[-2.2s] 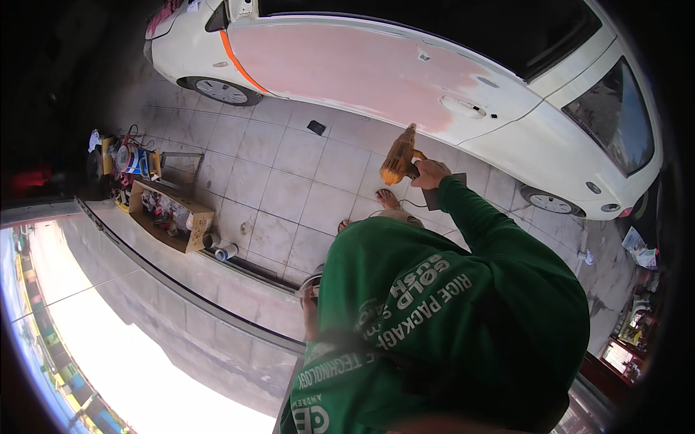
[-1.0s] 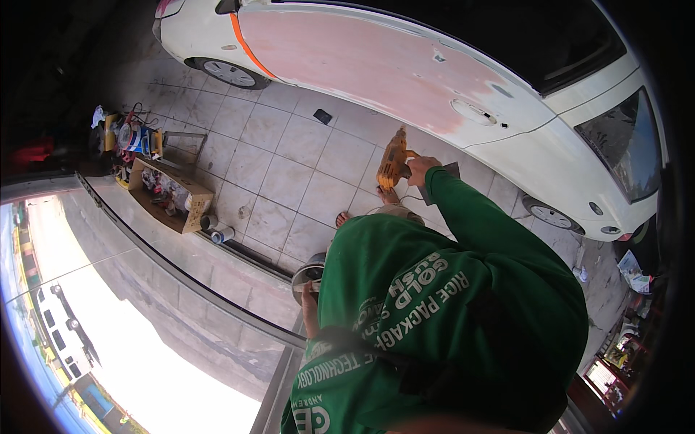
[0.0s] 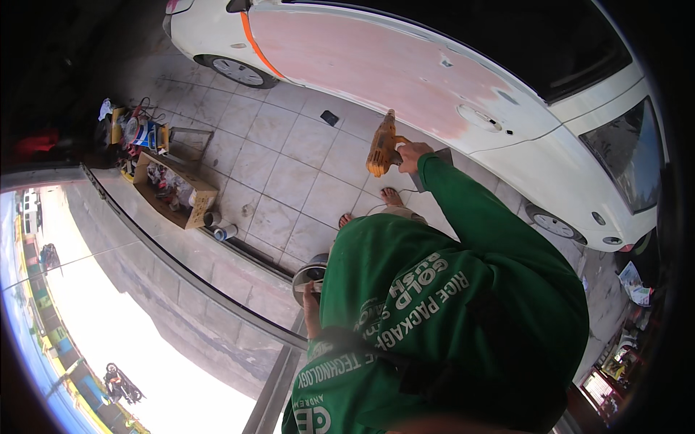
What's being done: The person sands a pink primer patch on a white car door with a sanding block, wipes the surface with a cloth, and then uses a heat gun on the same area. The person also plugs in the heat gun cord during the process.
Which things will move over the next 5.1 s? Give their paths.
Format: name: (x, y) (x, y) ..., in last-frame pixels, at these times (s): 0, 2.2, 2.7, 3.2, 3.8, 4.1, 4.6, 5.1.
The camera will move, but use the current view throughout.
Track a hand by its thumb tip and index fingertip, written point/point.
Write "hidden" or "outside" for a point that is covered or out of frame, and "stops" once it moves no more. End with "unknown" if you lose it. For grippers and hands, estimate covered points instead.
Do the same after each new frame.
orange heat gun: (382, 145) (410, 152) (427, 161) (438, 163) (405, 162) (380, 148) (361, 143) (339, 132)
flat grey metal scraper: (430, 170) (446, 192) (450, 209) (466, 203) (446, 183) (426, 163) (405, 147) (382, 132)
beige sanding block: (309, 286) hidden (312, 286) (311, 286) (315, 295) (321, 301) (334, 315) (330, 301)
right hand: (404, 168)/(406, 159) (424, 179)/(428, 170) (432, 188)/(439, 181) (446, 189)/(451, 180) (422, 184)/(425, 172) (400, 167)/(401, 154) (382, 155)/(380, 143) (356, 141)/(353, 126)

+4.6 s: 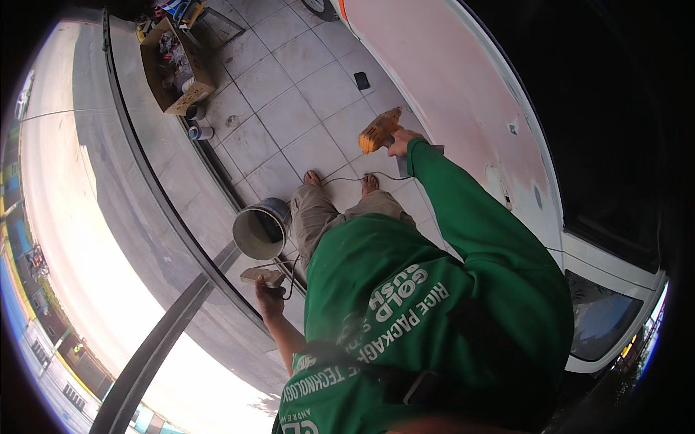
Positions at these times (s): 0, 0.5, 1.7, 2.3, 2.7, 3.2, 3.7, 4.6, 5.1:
orange heat gun: (380, 130) (366, 106) (318, 39) (319, 36) (320, 29) (319, 2) (322, 2) (315, 14) (324, 33)
flat grey metal scraper: (417, 162) (405, 134) (359, 63) (360, 61) (359, 55) (353, 44) (357, 52) (353, 46) (362, 59)
beige sanding block: (263, 277) (265, 261) (261, 247) (255, 244) (258, 242) (257, 237) (251, 235) (265, 245) (258, 246)
left hand: (259, 276)/(266, 270) (258, 259)/(269, 255) (258, 245)/(270, 239) (253, 238)/(265, 234) (253, 236)/(266, 232) (249, 231)/(261, 230) (250, 230)/(261, 226) (260, 240)/(272, 235) (254, 242)/(265, 239)
right hand: (392, 155)/(397, 142) (377, 126)/(382, 109) (331, 56)/(334, 41) (332, 53)/(337, 39) (334, 46)/(337, 31) (324, 25)/(336, 16) (324, 28)/(341, 19) (325, 33)/(333, 17) (333, 50)/(339, 34)

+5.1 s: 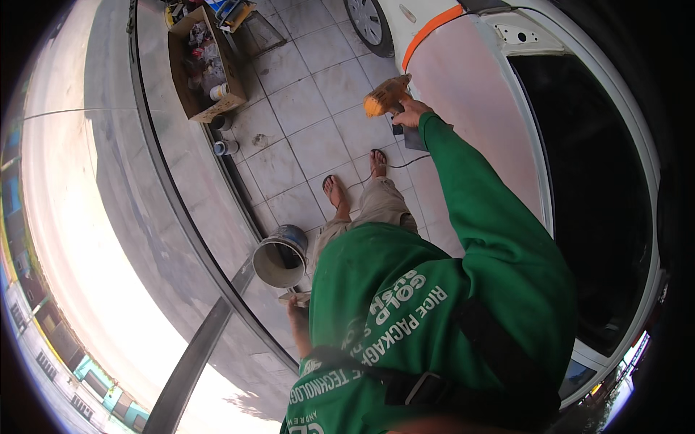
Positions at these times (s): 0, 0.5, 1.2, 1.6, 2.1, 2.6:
orange heat gun: (388, 95) (385, 93) (387, 94) (394, 116) (400, 141) (401, 138)
flat grey metal scraper: (419, 138) (410, 131) (408, 132) (411, 158) (414, 183) (415, 182)
beige sanding block: (294, 297) (319, 304) (334, 308) (313, 299) (295, 307) (295, 304)
left hand: (292, 296)/(299, 290) (314, 302)/(322, 298) (332, 309)/(339, 303) (308, 300)/(319, 296) (293, 308)/(302, 305) (294, 306)/(302, 304)
right hand: (395, 122)/(401, 99) (389, 115)/(396, 101) (390, 114)/(395, 102) (396, 139)/(404, 127) (399, 164)/(409, 149) (402, 163)/(411, 148)

